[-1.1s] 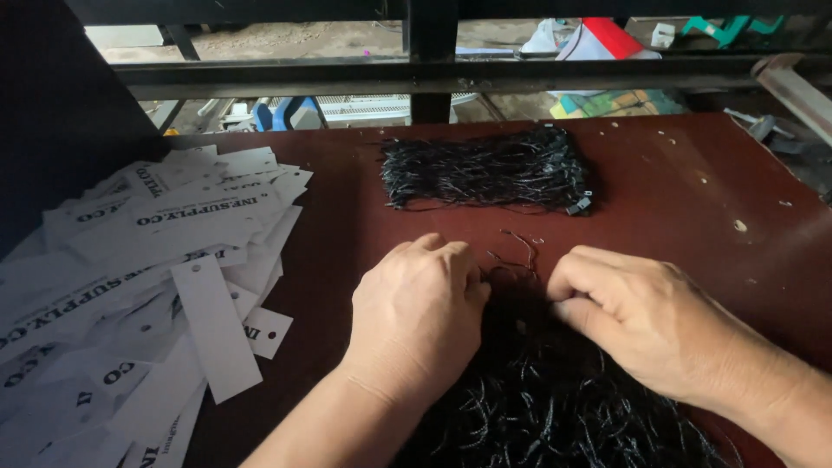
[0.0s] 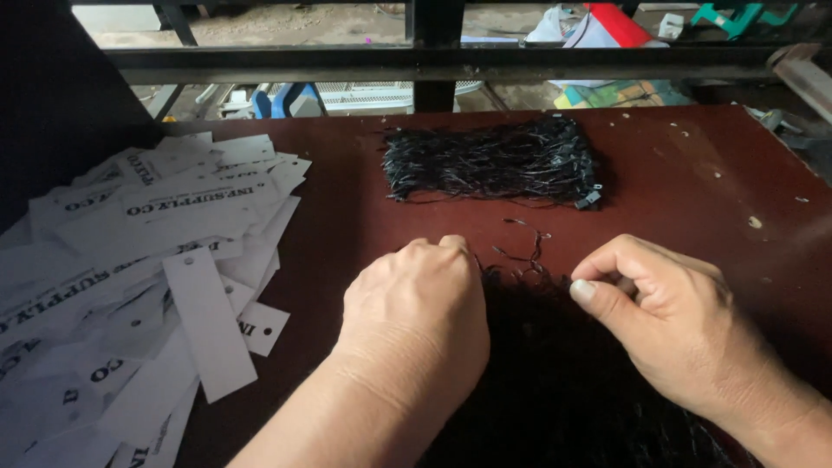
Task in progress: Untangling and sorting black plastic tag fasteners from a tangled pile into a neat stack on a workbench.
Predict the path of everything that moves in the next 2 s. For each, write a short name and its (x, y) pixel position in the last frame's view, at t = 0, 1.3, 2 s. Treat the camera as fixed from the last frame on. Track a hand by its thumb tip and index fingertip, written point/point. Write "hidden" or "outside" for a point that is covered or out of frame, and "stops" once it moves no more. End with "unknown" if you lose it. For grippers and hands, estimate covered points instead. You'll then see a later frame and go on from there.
black plastic tag fastener: (564, 281) (519, 261) (576, 251)
left hand: (450, 300)/(454, 292) (478, 289)/(481, 266) (566, 278)/(504, 177)
right hand: (582, 285)/(585, 292) (534, 272)/(523, 257) (601, 248)/(590, 233)

